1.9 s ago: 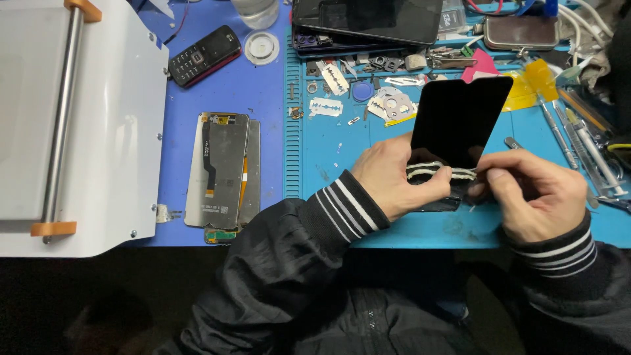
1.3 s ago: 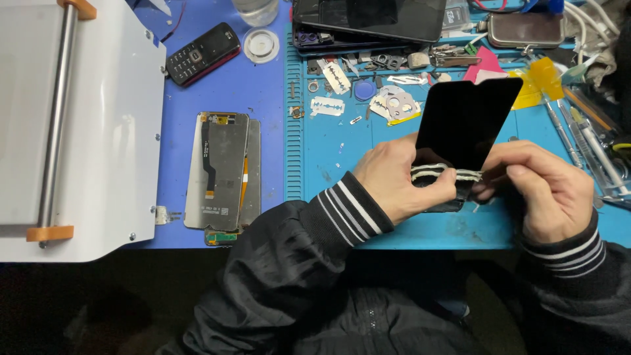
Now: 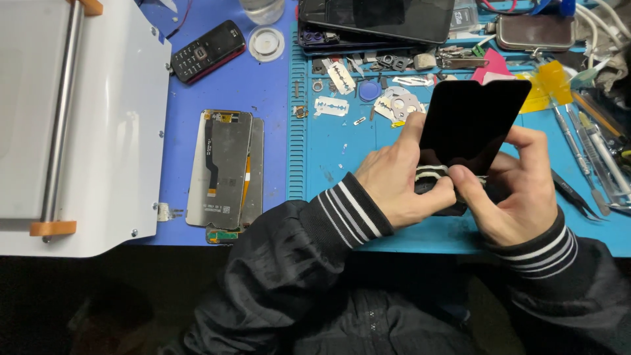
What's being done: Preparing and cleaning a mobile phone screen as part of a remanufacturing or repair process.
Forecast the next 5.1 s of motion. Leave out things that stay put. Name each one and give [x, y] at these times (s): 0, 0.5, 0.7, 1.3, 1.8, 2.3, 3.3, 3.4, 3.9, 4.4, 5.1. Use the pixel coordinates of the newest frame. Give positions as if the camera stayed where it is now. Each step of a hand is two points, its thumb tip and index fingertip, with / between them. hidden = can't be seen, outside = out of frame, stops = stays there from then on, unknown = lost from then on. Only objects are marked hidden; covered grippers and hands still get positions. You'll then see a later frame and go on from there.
left hand: [450, 178]/[437, 133] [435, 162]/[428, 126] [431, 172]/[426, 127] [438, 163]/[424, 128] [422, 177]/[427, 129] [420, 173]/[430, 129] [408, 170]/[397, 169] [406, 177]/[399, 170] [423, 157]/[406, 174] [412, 167]/[406, 165] [413, 163]/[400, 174]
right hand: [459, 170]/[489, 135] [449, 178]/[459, 160] [453, 179]/[481, 140] [444, 178]/[475, 139] [444, 173]/[481, 135] [443, 178]/[481, 134] [432, 177]/[477, 141] [443, 171]/[482, 140] [431, 172]/[482, 141] [438, 167]/[476, 139] [433, 176]/[470, 143]

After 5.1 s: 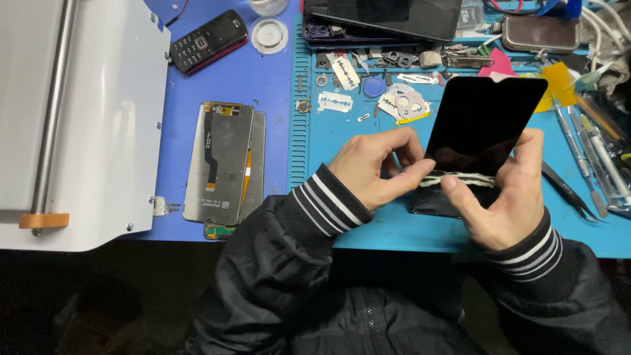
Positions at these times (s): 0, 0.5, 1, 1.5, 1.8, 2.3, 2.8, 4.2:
left hand: [430, 161]/[415, 172] [437, 163]/[424, 176] [437, 172]/[415, 172] [424, 142]/[421, 171] [431, 172]/[417, 174] [433, 166]/[425, 174] [422, 177]/[417, 177] [440, 172]/[423, 175]

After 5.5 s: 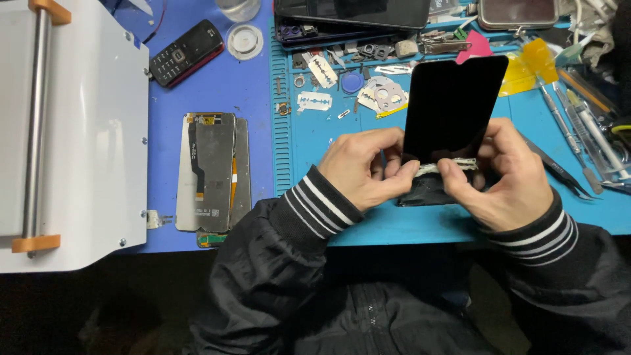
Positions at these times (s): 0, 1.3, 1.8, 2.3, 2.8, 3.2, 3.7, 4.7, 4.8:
left hand: [414, 168]/[401, 166] [414, 166]/[401, 166] [415, 166]/[402, 166] [418, 167]/[407, 165] [419, 166]/[410, 165] [421, 167]/[415, 164] [421, 167]/[413, 165] [419, 166]/[405, 165] [419, 166]/[407, 165]
right hand: [443, 163]/[464, 141] [465, 157]/[466, 143] [474, 155]/[476, 156] [492, 159]/[479, 146] [489, 160]/[476, 164] [479, 153]/[478, 161] [486, 156]/[481, 158] [472, 176]/[469, 150] [474, 177]/[470, 151]

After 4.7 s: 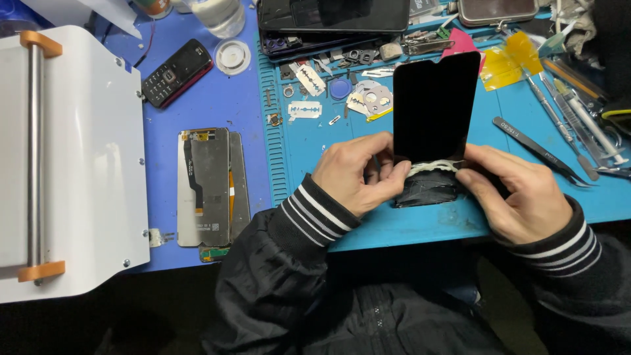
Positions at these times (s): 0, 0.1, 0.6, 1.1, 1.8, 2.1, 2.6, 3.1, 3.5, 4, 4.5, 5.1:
left hand: [406, 168]/[393, 168] [406, 168]/[395, 168] [407, 168]/[396, 167] [405, 168]/[395, 168] [405, 169]/[393, 167] [404, 169]/[393, 168] [404, 168]/[388, 173] [396, 154]/[382, 169] [435, 163]/[409, 116] [431, 172]/[405, 124] [434, 175]/[401, 133] [444, 168]/[404, 147]
right hand: [462, 174]/[457, 148] [464, 175]/[458, 148] [466, 164]/[457, 153] [462, 158]/[461, 162] [466, 154]/[458, 161] [455, 170]/[454, 165] [450, 156]/[454, 155] [442, 180]/[444, 156] [441, 180]/[441, 158] [447, 173]/[446, 163] [449, 177]/[443, 162] [456, 174]/[456, 166]

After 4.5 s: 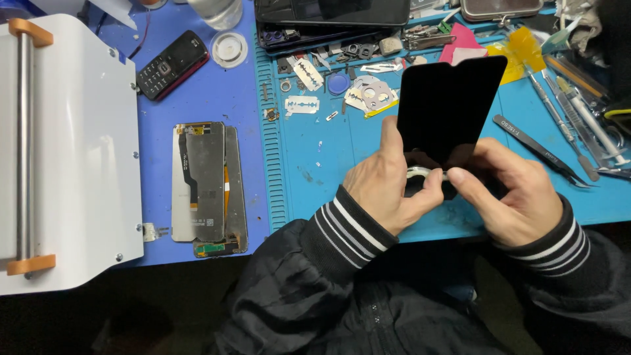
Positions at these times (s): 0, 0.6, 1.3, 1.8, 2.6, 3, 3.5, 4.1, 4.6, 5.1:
black phone screen with peeling film: [445, 124] [448, 121] [446, 119] [449, 122] [458, 127] [448, 126] [447, 123] [442, 127] stops
left hand: [439, 173]/[406, 128] [451, 166]/[408, 142] [438, 160]/[410, 136] [429, 173]/[411, 139] [420, 175]/[417, 138] [412, 162]/[399, 149] [405, 180]/[402, 151] [392, 163]/[385, 177] [388, 175]/[387, 179] [389, 171]/[384, 178]
right hand: [454, 174]/[448, 158] [462, 172]/[461, 163] [457, 171]/[454, 156] [452, 168]/[458, 166] [432, 170]/[451, 126] [424, 177]/[441, 131] [441, 167]/[442, 126] [413, 173]/[445, 137] [411, 170]/[449, 137] [407, 178]/[451, 140]

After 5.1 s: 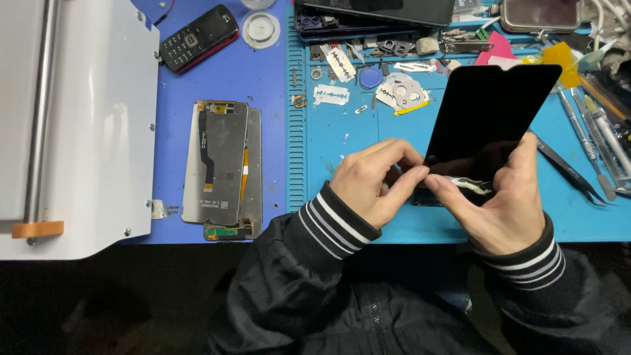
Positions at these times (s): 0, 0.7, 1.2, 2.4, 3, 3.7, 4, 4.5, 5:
left hand: [424, 167]/[416, 174] [426, 166]/[417, 177] [422, 178]/[419, 177] [429, 170]/[413, 179] [436, 179]/[418, 176] [433, 175]/[420, 167] [435, 163]/[420, 172] [444, 177]/[436, 152] [454, 166]/[428, 158]
right hand: [434, 177]/[485, 143] [433, 178]/[485, 140] [441, 179]/[475, 133] [441, 182]/[475, 134] [444, 176]/[475, 129] [456, 171]/[473, 127] [449, 179]/[477, 122] [477, 169]/[475, 126] [460, 181]/[465, 150]

